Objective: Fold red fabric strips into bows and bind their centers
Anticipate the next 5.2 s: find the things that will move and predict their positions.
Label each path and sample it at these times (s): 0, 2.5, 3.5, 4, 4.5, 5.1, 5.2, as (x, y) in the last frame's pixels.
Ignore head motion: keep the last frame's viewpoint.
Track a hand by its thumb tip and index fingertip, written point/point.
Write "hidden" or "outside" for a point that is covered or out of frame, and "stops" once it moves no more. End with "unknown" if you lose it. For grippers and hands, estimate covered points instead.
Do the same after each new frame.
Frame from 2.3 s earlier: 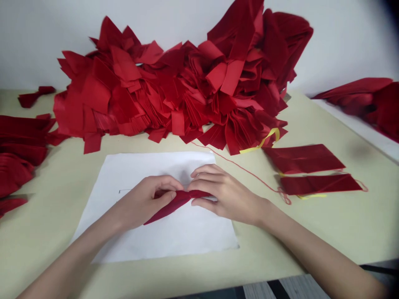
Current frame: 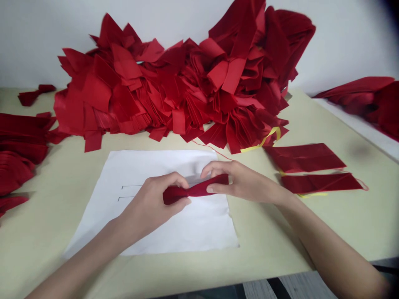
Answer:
red fabric bow: (191, 192) (319, 131) (302, 129) (302, 129) hidden hidden hidden
red fabric strip: (304, 155) (304, 155) (304, 155) (305, 152) hidden (170, 185) (169, 185)
left hand: (185, 198)/(188, 191) (170, 174)/(175, 169) (168, 174)/(174, 174) (168, 174)/(174, 174) (171, 180)/(176, 157) (151, 187)/(157, 184) (150, 186)/(154, 183)
right hand: (211, 186)/(204, 179) (319, 138)/(318, 139) unknown

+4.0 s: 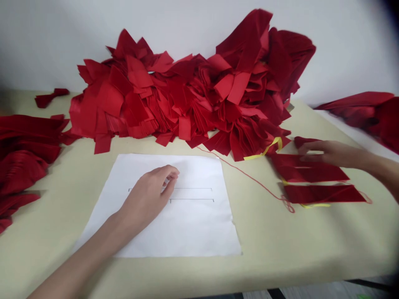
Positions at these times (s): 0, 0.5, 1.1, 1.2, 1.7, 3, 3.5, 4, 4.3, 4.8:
red fabric strip: (307, 164) hidden (177, 190) (175, 190) (170, 192) (179, 191) (179, 198) (183, 203) (184, 202) (188, 200)
white paper template: (166, 205) (166, 205) (166, 205) (166, 205) (166, 205) (166, 205) (178, 226) stops
left hand: (174, 179)/(180, 180) (179, 185)/(184, 163) (158, 191)/(163, 188) (156, 190)/(160, 187) (165, 183)/(167, 176) (175, 186)/(176, 190) (172, 192)/(172, 198) (181, 193)/(186, 199) (179, 192)/(186, 198) (185, 203)/(184, 203)
right hand: (303, 157)/(300, 157) (262, 178)/(263, 173) (186, 189)/(185, 186) (186, 189)/(184, 187) (188, 187)/(184, 189) (223, 214)/(227, 203) (229, 212)/(215, 202) (196, 211)/(193, 206) (197, 207)/(193, 205) (196, 204)/(192, 206)

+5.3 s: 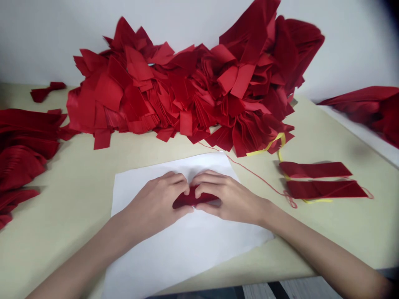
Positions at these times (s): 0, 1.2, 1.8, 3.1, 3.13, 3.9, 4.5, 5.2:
red fabric strip: (191, 197) (193, 196) (193, 197) (194, 188) stops
left hand: (192, 204)/(190, 199) (185, 190)/(188, 191) (187, 189)/(189, 195) (187, 184)/(190, 194) (188, 184)/(190, 194) (188, 182)/(191, 190) (185, 185)/(183, 194) (190, 190)/(184, 197)
right hand: (200, 205)/(197, 201) (197, 188)/(197, 190) (199, 188)/(198, 191) (200, 188)/(199, 190) (200, 188)/(199, 190) (199, 184)/(198, 189) (202, 189)/(201, 192) (202, 191)/(202, 195)

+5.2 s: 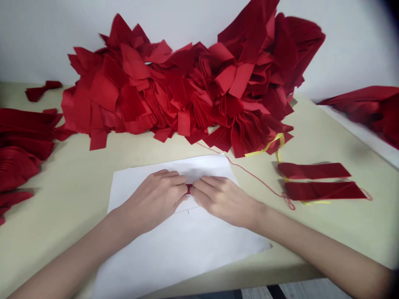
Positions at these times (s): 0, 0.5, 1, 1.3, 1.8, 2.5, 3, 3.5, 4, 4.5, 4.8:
red fabric strip: (189, 189) (190, 193) (188, 204) (190, 203) (189, 205) (189, 201) (178, 182) (197, 192) (198, 198) (193, 203) (193, 215)
left hand: (186, 192)/(181, 199) (182, 190)/(179, 200) (181, 203)/(176, 210) (178, 208)/(178, 216) (179, 210)/(179, 220) (183, 205)/(177, 216) (179, 180)/(181, 187) (198, 192)/(203, 190) (200, 200)/(202, 203) (195, 203)/(196, 204) (196, 216)/(197, 217)
right hand: (199, 193)/(199, 196) (194, 193)/(193, 196) (195, 200)/(198, 203) (198, 207)/(201, 210) (197, 207)/(200, 210) (194, 203)/(199, 204) (208, 183)/(204, 182) (200, 189)/(203, 193) (198, 193)/(204, 197) (198, 198)/(200, 202) (204, 193)/(199, 190)

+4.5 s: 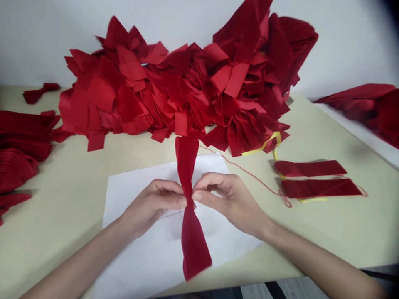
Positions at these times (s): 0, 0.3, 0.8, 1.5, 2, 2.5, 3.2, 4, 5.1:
red fabric strip: (189, 201) (189, 212) (186, 231) (179, 190) (179, 183) (182, 187) (184, 190) (183, 188) (187, 242)
needle with red thread: (245, 172) (245, 172) (245, 172) hidden hidden (261, 185) (254, 179) (247, 173) (250, 174)
left hand: (191, 202)/(191, 202) (191, 214)/(192, 214) (183, 231)/(190, 230) (180, 188)/(180, 189) (180, 182)/(181, 184) (183, 184)/(182, 186) (186, 191)/(185, 189) (185, 188)/(185, 188) (191, 241)/(191, 245)
right hand: (193, 196)/(195, 200) (198, 191)/(194, 188) (221, 152)/(218, 166) (200, 142)/(198, 145) (185, 176)/(184, 179) (184, 183)/(187, 187) (191, 184)/(193, 189) (189, 185)/(191, 191) (185, 202)/(184, 205)

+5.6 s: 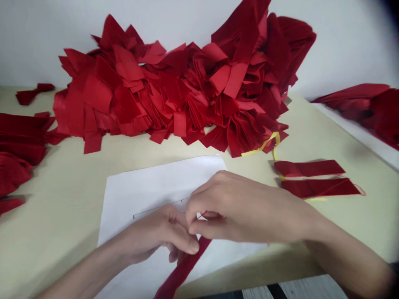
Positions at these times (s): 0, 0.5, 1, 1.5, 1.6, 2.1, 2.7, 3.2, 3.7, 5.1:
red fabric strip: (195, 253) (176, 215) (195, 264) (183, 198) (181, 195) (190, 248) (179, 194) (182, 220) (184, 211) (187, 206)
needle with red thread: hidden hidden hidden (192, 200) (191, 196) (189, 195) (186, 192) hidden hidden hidden
left hand: (196, 252)/(189, 249) (178, 209)/(183, 216) (194, 270)/(193, 260) (186, 194)/(184, 206) (181, 191)/(180, 199) (191, 248)/(192, 243) (180, 190)/(179, 193) (183, 215)/(182, 223) (188, 209)/(185, 214) (188, 206)/(187, 207)
right hand: (200, 223)/(200, 239) (205, 208)/(196, 224) (183, 219)/(185, 220) (208, 200)/(218, 219) (209, 194)/(219, 212) (188, 214)/(181, 214) (200, 188)/(195, 200) (191, 198)/(189, 203) (194, 202)/(191, 214) (203, 201)/(207, 214)

